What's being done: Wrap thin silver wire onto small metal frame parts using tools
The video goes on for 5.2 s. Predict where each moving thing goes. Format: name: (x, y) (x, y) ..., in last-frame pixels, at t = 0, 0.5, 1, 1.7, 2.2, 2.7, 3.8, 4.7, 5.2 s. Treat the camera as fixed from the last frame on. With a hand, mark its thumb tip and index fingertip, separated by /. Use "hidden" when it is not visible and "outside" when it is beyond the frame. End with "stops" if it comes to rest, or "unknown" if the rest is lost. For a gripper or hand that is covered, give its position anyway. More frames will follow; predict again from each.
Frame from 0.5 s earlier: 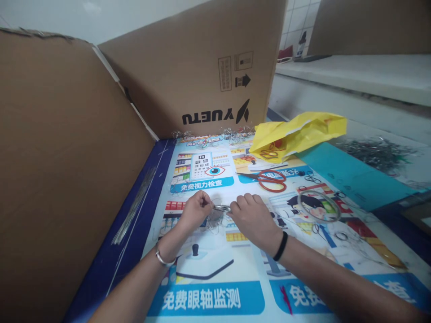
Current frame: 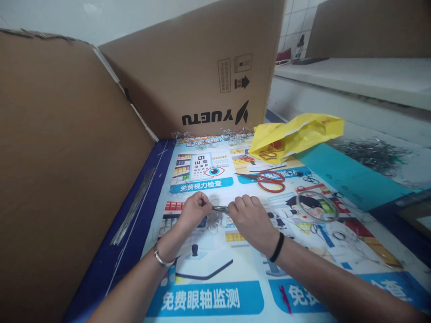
right hand: (233, 210)/(235, 212) (232, 211)/(234, 212) (232, 210)/(234, 211) (233, 209)/(230, 206) (233, 209)/(230, 206) (230, 209)/(231, 207) (230, 208)/(231, 206) stops

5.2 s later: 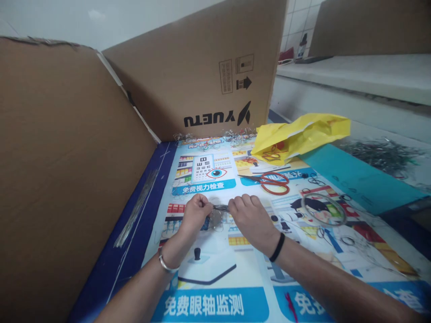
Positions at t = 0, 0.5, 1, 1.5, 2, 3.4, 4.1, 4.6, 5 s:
yellow-handled needle-nose pliers: (229, 208) (229, 209) (231, 208) (232, 212) (233, 213) (233, 215) (231, 216) (236, 221) (234, 222)
right hand: (237, 209)/(233, 206) (238, 210)/(233, 204) (234, 210)/(236, 208) (230, 210)/(239, 225) (230, 213)/(238, 228) (230, 212)/(238, 229) (229, 213)/(234, 229) (230, 210)/(233, 229) (228, 213)/(234, 232)

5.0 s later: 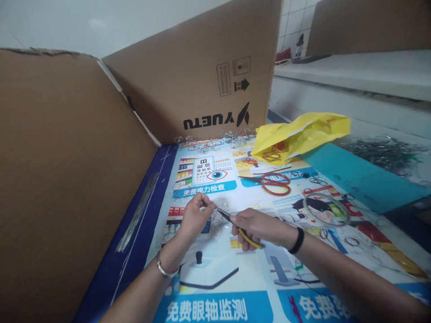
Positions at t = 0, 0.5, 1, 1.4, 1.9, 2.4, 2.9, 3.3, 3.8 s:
yellow-handled needle-nose pliers: (236, 224) (234, 222) (232, 220) (237, 224) (238, 226) (238, 227) (234, 211) stops
right hand: (229, 215)/(236, 234) (230, 216)/(235, 234) (230, 216)/(238, 232) (231, 218)/(237, 235) (233, 215)/(231, 230) (236, 218)/(233, 233) (234, 216)/(239, 213) (233, 217)/(239, 215) (231, 218)/(237, 217)

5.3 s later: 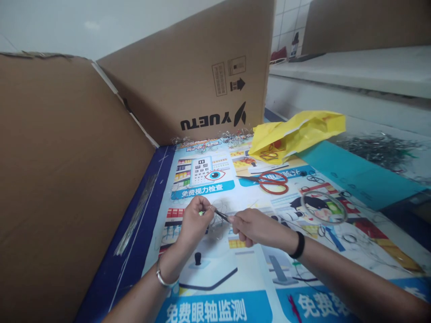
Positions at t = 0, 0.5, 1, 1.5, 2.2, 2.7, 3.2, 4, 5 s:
yellow-handled needle-nose pliers: (231, 221) (231, 221) (232, 219) (231, 219) (231, 223) (234, 228) (234, 225) (234, 209) (235, 209)
left hand: (213, 207)/(209, 208) (214, 208)/(210, 210) (210, 206)/(209, 206) (211, 206)/(209, 204) (213, 208)/(216, 212) stops
right hand: (229, 216)/(237, 235) (230, 217)/(236, 235) (231, 219)/(237, 231) (230, 218)/(237, 233) (227, 217)/(235, 234) (231, 214)/(231, 236) (232, 214)/(233, 236) (236, 210)/(239, 209) (237, 211)/(239, 212)

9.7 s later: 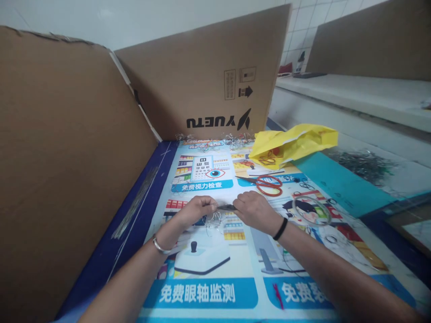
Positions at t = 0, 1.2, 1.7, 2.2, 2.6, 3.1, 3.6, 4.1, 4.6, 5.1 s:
yellow-handled needle-nose pliers: (234, 207) (246, 195) (241, 191) (250, 187) (234, 205) (251, 205) stops
small silver wire frame piece: (215, 217) (181, 206) (197, 205) (207, 208) (205, 209) (211, 210) (214, 213) (208, 215) (211, 216) (213, 216)
left hand: (220, 208)/(217, 211) (179, 196)/(179, 198) (194, 196)/(196, 197) (202, 199)/(203, 200) (203, 205)/(202, 201) (207, 207)/(207, 206) (209, 206)/(210, 203) (199, 201)/(199, 203) (203, 205)/(202, 207) (206, 207)/(207, 206)
right hand: (234, 209)/(238, 208) (238, 189)/(243, 198) (237, 189)/(238, 196) (239, 193)/(241, 188) (229, 205)/(233, 202) (214, 205)/(211, 200) (215, 205)/(216, 207) (214, 207)/(213, 210) stops

